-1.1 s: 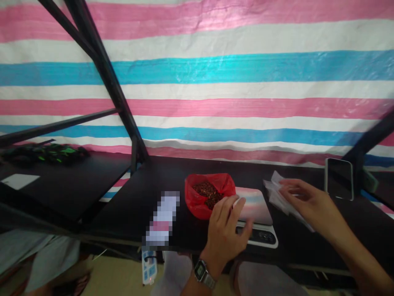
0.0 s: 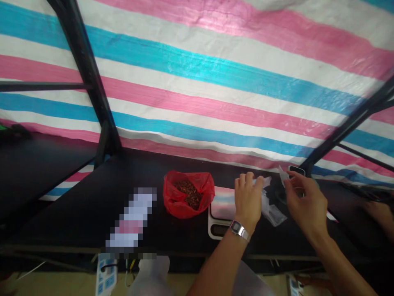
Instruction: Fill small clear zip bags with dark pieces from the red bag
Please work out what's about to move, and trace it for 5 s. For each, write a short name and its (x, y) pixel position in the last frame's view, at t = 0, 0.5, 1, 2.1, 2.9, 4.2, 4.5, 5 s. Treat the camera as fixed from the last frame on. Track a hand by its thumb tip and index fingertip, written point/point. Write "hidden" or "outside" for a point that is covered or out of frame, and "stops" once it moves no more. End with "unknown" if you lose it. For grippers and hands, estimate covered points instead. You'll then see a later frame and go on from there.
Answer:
small clear zip bag: (284, 176) (264, 197) (190, 217) (180, 208) (170, 205) (181, 203) (175, 207) (180, 210)
small clear scoop cup: hidden hidden (163, 179) hidden (191, 184) (194, 190) (195, 193) (195, 198)
left hand: (258, 187)/(262, 181) (258, 207)/(258, 179) (188, 205)/(188, 198) (176, 204)/(181, 201) (176, 196)/(170, 192) (179, 201)/(189, 201) (181, 198)/(185, 203) (187, 203)/(182, 203)
right hand: (286, 177)/(284, 171) (268, 199)/(266, 195) (175, 164)/(173, 161) (195, 188)/(190, 187) (194, 189)/(190, 182) (194, 194)/(192, 185) (194, 198)/(193, 188) (193, 208)/(191, 192)

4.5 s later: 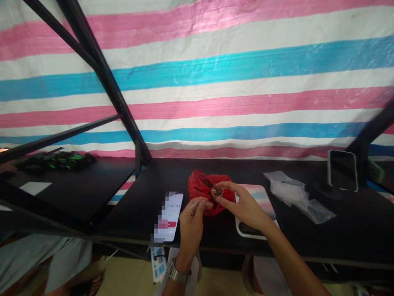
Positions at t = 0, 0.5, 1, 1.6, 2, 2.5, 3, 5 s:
small clear zip bag: (201, 206) (205, 209) (211, 210) (207, 209) (210, 208) (209, 207) (211, 207) (202, 229)
small clear scoop cup: (217, 192) (217, 197) (218, 202) (221, 198) (220, 199) (215, 202) (217, 202) (212, 201)
left hand: (205, 198)/(209, 202) (210, 203)/(206, 203) (218, 210)/(208, 193) (215, 210)/(205, 190) (219, 209)/(209, 188) (217, 207)/(206, 187) (217, 210)/(214, 194) (197, 214)/(201, 212)
right hand: (216, 198)/(214, 188) (216, 207)/(213, 192) (215, 209)/(211, 199) (219, 204)/(215, 191) (221, 205)/(213, 193) (220, 204)/(207, 196) (224, 205)/(210, 200) (220, 202)/(208, 203)

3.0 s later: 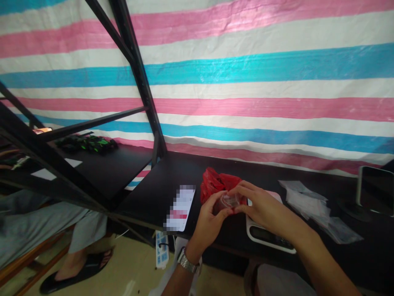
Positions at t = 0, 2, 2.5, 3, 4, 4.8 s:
small clear zip bag: (223, 205) (213, 225) (212, 220) (206, 216) (220, 201) (212, 206)
small clear scoop cup: (231, 201) (223, 200) (227, 196) (225, 197) (226, 191) (225, 196)
left hand: (229, 209)/(227, 193) (210, 209)/(212, 209) (205, 206)/(208, 206) (204, 204)/(203, 202) (225, 202)/(218, 189) (217, 204)/(208, 195)
right hand: (237, 205)/(224, 198) (231, 202)/(219, 202) (233, 196)/(224, 196) (231, 199)/(219, 199) (234, 193)/(221, 186) (229, 197)/(218, 191)

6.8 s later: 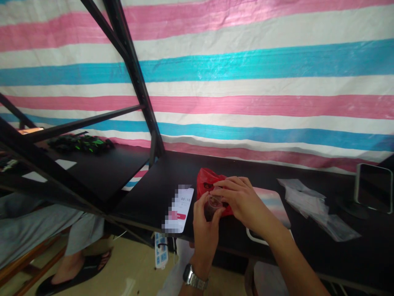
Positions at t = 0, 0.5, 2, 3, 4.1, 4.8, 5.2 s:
small clear scoop cup: (216, 198) (226, 193) (220, 199) (234, 191) (221, 197) (224, 198) (229, 196)
right hand: (225, 197)/(209, 194) (234, 195)/(220, 191) (229, 198)/(215, 195) (243, 193)/(232, 188) (225, 198)/(215, 195) (229, 201)/(220, 199) (229, 196)/(221, 192)

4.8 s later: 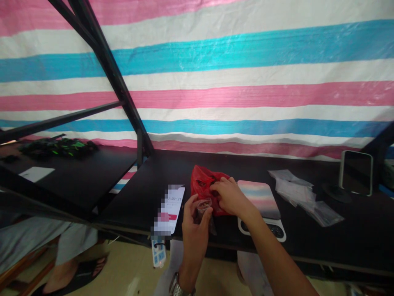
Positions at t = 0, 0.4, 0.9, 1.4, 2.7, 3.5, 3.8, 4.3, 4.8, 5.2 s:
small clear zip bag: (203, 212) (201, 209) (202, 209) (203, 211) (213, 197) (214, 201) (217, 205) (217, 205) (221, 198) (253, 197)
small clear scoop cup: (215, 194) (219, 192) (218, 187) (218, 194) hidden hidden hidden hidden hidden (209, 188)
left hand: (208, 205)/(197, 196) (206, 205)/(196, 195) (208, 206)/(199, 196) (211, 207)/(201, 198) (204, 196)/(205, 185) (206, 196)/(204, 187) (206, 199)/(204, 191) (206, 200)/(204, 190) (210, 197)/(214, 195) (240, 187)/(240, 184)
right hand: (220, 197)/(211, 196) (220, 193)/(211, 188) (225, 189)/(216, 185) (222, 192)/(215, 188) (216, 181)/(212, 184) (215, 188)/(211, 187) (215, 191)/(212, 187) (218, 191)/(214, 187) (230, 194)/(227, 194) (262, 186)/(256, 187)

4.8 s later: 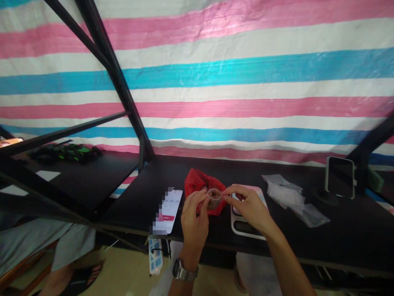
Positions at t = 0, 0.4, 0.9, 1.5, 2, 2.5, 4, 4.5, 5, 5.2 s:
small clear zip bag: (214, 199) (244, 199) (250, 198) (250, 198) (250, 198) (250, 200) (185, 196) (167, 198) (144, 202) (145, 203)
left hand: (205, 198)/(208, 197) (233, 189)/(233, 187) (227, 190)/(233, 189) (218, 198)/(227, 201) (249, 232)/(255, 216) (241, 182)/(241, 175) (178, 184)/(163, 181) (157, 187)/(143, 188) (133, 191)/(118, 193) (137, 191)/(121, 193)
right hand: (223, 195)/(220, 195) (252, 188)/(248, 190) (260, 187)/(258, 186) (271, 182)/(265, 182) (262, 209)/(258, 182) (268, 203)/(268, 186) (259, 219)/(263, 190) (207, 211)/(203, 207) (180, 208)/(182, 206) (185, 203)/(186, 204)

